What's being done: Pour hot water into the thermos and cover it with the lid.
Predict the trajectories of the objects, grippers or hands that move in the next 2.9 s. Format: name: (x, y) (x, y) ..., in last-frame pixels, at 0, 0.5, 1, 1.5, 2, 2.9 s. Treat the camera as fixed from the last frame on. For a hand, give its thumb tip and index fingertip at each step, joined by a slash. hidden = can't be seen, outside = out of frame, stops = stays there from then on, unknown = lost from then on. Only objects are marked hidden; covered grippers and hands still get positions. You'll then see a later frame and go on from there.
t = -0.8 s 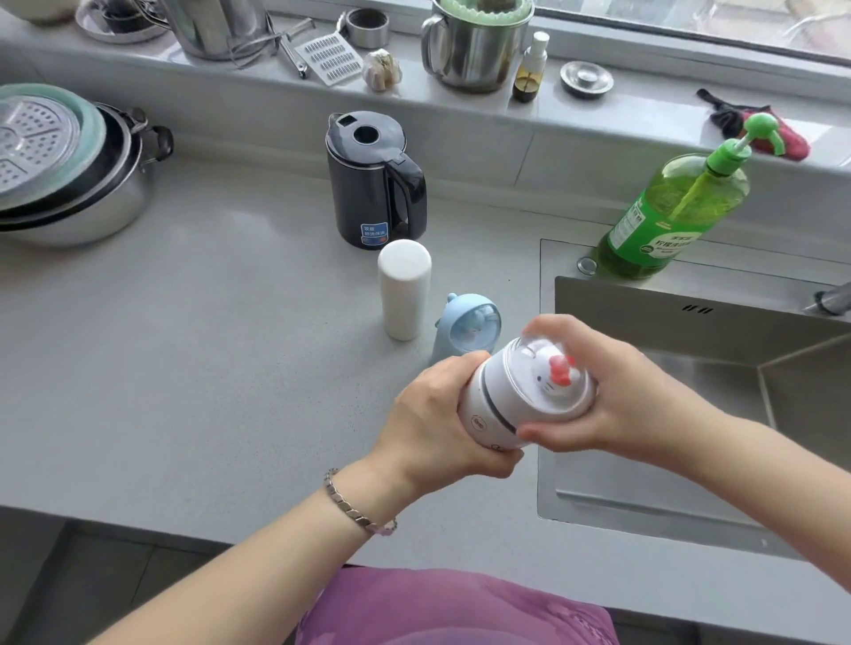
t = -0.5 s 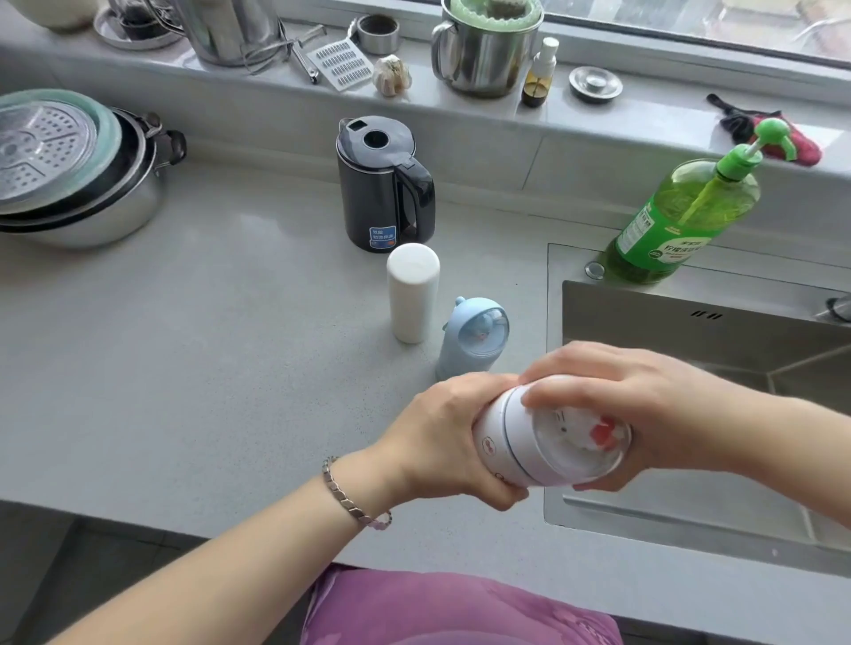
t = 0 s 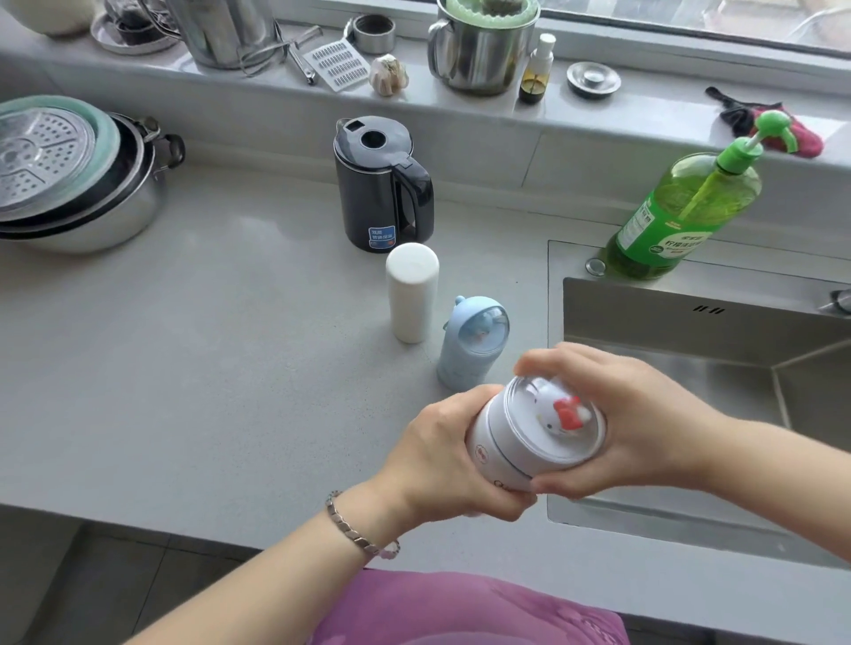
white patterned thermos body: (488, 452) (498, 442) (489, 414) (486, 404) (493, 403) (466, 451)
white Hello Kitty thermos lid: (551, 420) (578, 417) (535, 362) (554, 348) (548, 349) (520, 388)
left hand: (532, 491)/(529, 398) (543, 486)/(547, 413) (538, 442)/(512, 372) (534, 435)/(494, 348) (537, 425)/(493, 349) (493, 493)/(491, 408)
right hand: (535, 489)/(510, 379) (551, 472)/(515, 367) (507, 403)/(502, 338) (504, 401)/(529, 299) (500, 391)/(530, 308) (493, 448)/(483, 354)

